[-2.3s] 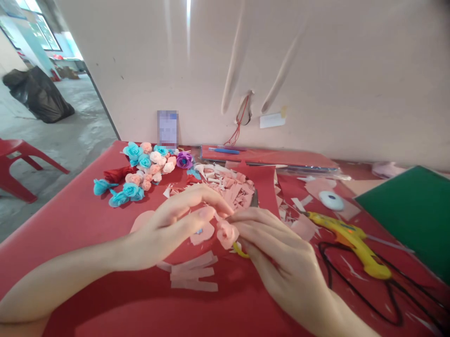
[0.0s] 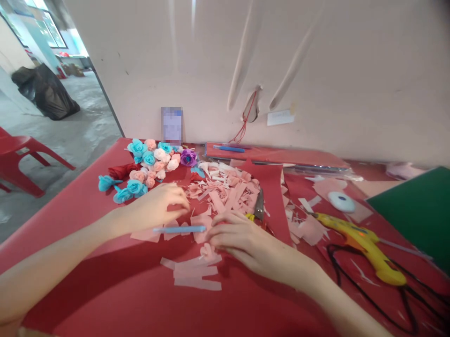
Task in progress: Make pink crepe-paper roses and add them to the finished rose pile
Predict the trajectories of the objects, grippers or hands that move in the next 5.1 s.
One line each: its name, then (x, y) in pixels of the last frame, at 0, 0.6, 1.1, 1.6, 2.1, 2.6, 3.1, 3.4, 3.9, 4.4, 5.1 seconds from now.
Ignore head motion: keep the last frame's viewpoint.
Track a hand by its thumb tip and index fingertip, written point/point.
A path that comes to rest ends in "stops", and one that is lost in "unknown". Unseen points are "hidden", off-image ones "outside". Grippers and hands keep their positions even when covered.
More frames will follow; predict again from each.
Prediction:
pink crepe-paper rose on a stem: (210, 251) (201, 253) (201, 253) (201, 253) (200, 253) (211, 237) (260, 256) (273, 265) (266, 254) (256, 246) (261, 212)
pink crepe-paper petal: hidden hidden hidden (159, 213) (161, 212) (183, 219) (245, 227) (266, 235) (261, 228) (258, 232) (248, 208)
left hand: (185, 208)/(187, 215) (175, 222)/(166, 225) (170, 216)/(167, 221) (170, 205)/(164, 210) (159, 204)/(155, 209) (174, 205)/(173, 210) (231, 222)/(238, 212) (252, 237)/(262, 243) (254, 239)/(296, 255) (251, 243)/(273, 252) (226, 209)/(239, 210)
right hand: (223, 242)/(212, 256) (206, 247)/(200, 260) (208, 246)/(199, 262) (206, 247)/(199, 262) (206, 247)/(198, 260) (219, 231)/(204, 245) (259, 238)/(239, 248) (262, 238)/(243, 245) (252, 230)/(234, 238) (253, 231)/(253, 203) (253, 225)/(248, 230)

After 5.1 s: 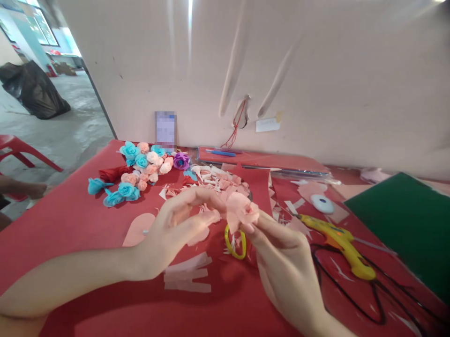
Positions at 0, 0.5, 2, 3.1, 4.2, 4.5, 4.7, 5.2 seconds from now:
pink crepe-paper rose on a stem: (247, 213) (236, 223) (239, 221) (236, 227) (242, 243) (239, 249) (241, 256) (239, 257)
pink crepe-paper petal: (235, 210) (228, 225) hidden hidden hidden hidden hidden hidden
left hand: (214, 211)/(226, 211) (233, 230)/(226, 228) (225, 221)/(230, 217) (234, 240)/(223, 216) (233, 236)/(235, 239) (225, 232)/(232, 244) (228, 237)/(238, 255) (232, 242)/(234, 259)
right hand: (239, 226)/(234, 231) (232, 238)/(234, 250) (236, 235)/(233, 242) (233, 242)/(233, 242) (245, 230)/(232, 240) (247, 233)/(232, 238) (251, 235)/(235, 238) (252, 239)/(237, 246)

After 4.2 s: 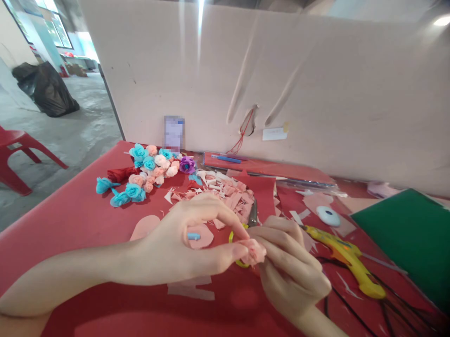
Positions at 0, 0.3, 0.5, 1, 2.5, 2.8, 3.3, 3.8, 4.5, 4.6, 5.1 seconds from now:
pink crepe-paper rose on a stem: (252, 252) (249, 258) (252, 264) (250, 266) (242, 239) (237, 249) (220, 251) (219, 256) (218, 258) (217, 258) (240, 240)
left hand: (245, 244)/(247, 247) (236, 239)/(243, 252) (240, 244)/(251, 263) (243, 250)/(246, 268) (242, 244)/(245, 218) (239, 254)/(250, 218) (218, 259)/(254, 241) (212, 266)/(257, 253) (211, 259)/(249, 259) (212, 261)/(248, 255) (228, 225)/(244, 217)
right hand: (253, 238)/(242, 248) (257, 241)/(242, 246) (261, 245)/(245, 246) (262, 248)/(246, 254) (239, 246)/(235, 262) (242, 255)/(241, 272) (240, 260)/(228, 266) (241, 263)/(227, 273) (239, 269)/(224, 283) (238, 267)/(223, 282) (251, 243)/(237, 257)

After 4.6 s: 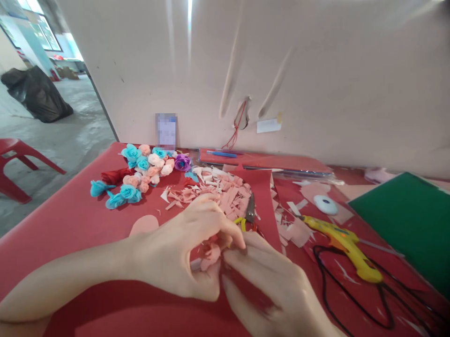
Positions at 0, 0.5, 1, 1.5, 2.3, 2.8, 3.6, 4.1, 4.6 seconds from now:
pink crepe-paper rose on a stem: (210, 254) (231, 234) (227, 233) (228, 227) (236, 259) (237, 268) (256, 259) (252, 272) (251, 278)
left hand: (205, 257)/(239, 249) (217, 221)/(233, 211) (228, 229)/(225, 231) (223, 220)/(217, 225) (223, 225)/(228, 243) (237, 247)/(223, 262) (228, 240)/(224, 257) (230, 258)/(226, 271) (245, 271)/(233, 279)
right hand: (231, 262)/(217, 277) (243, 237)/(229, 252) (227, 233)/(229, 258) (233, 237)/(227, 251) (232, 234)/(229, 259) (229, 241)/(229, 265) (244, 249)/(236, 268) (240, 237)/(226, 252) (242, 239)/(225, 256)

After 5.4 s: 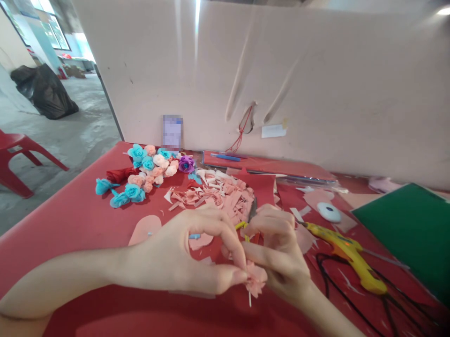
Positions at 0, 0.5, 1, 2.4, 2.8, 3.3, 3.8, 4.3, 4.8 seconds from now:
pink crepe-paper rose on a stem: (255, 279) (262, 259) (253, 242) (237, 225) (236, 223) (243, 224) (239, 241) (242, 249) (239, 248)
left hand: (244, 270)/(234, 277) (239, 249)/(239, 255) (238, 235)/(240, 239) (231, 233)/(237, 239) (231, 232)/(233, 236) (234, 228)/(241, 227) (221, 214)/(235, 219) (231, 244)/(236, 247) (222, 241)/(228, 250)
right hand: (245, 244)/(233, 256) (245, 244)/(235, 256) (244, 247)/(236, 265) (227, 235)/(222, 254) (231, 235)/(224, 245) (241, 233)/(234, 246) (238, 236)/(227, 245) (247, 240)/(227, 236) (257, 248)/(237, 241)

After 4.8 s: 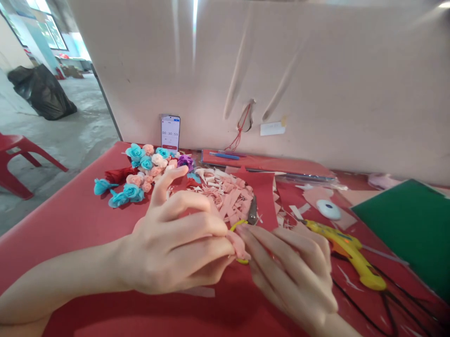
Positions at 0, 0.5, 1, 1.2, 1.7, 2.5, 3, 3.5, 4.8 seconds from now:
pink crepe-paper rose on a stem: (237, 246) (238, 249) (237, 246) (237, 244) (253, 244) (242, 272) (240, 271) (235, 280) (224, 281)
left hand: (220, 239)/(226, 249) (221, 233)/(219, 251) (221, 237)/(225, 252) (223, 244)/(227, 255) (228, 228)/(236, 238) (232, 254)/(226, 272) (236, 252)/(245, 273) (230, 261)/(238, 277) (212, 270)/(211, 273)
right hand: (255, 246)/(236, 239) (254, 249)/(241, 241) (256, 245)/(238, 236) (255, 239)/(237, 233) (249, 234)/(234, 237) (244, 252)/(229, 255) (247, 253)/(233, 257) (241, 259)/(225, 262) (238, 261)/(219, 269)

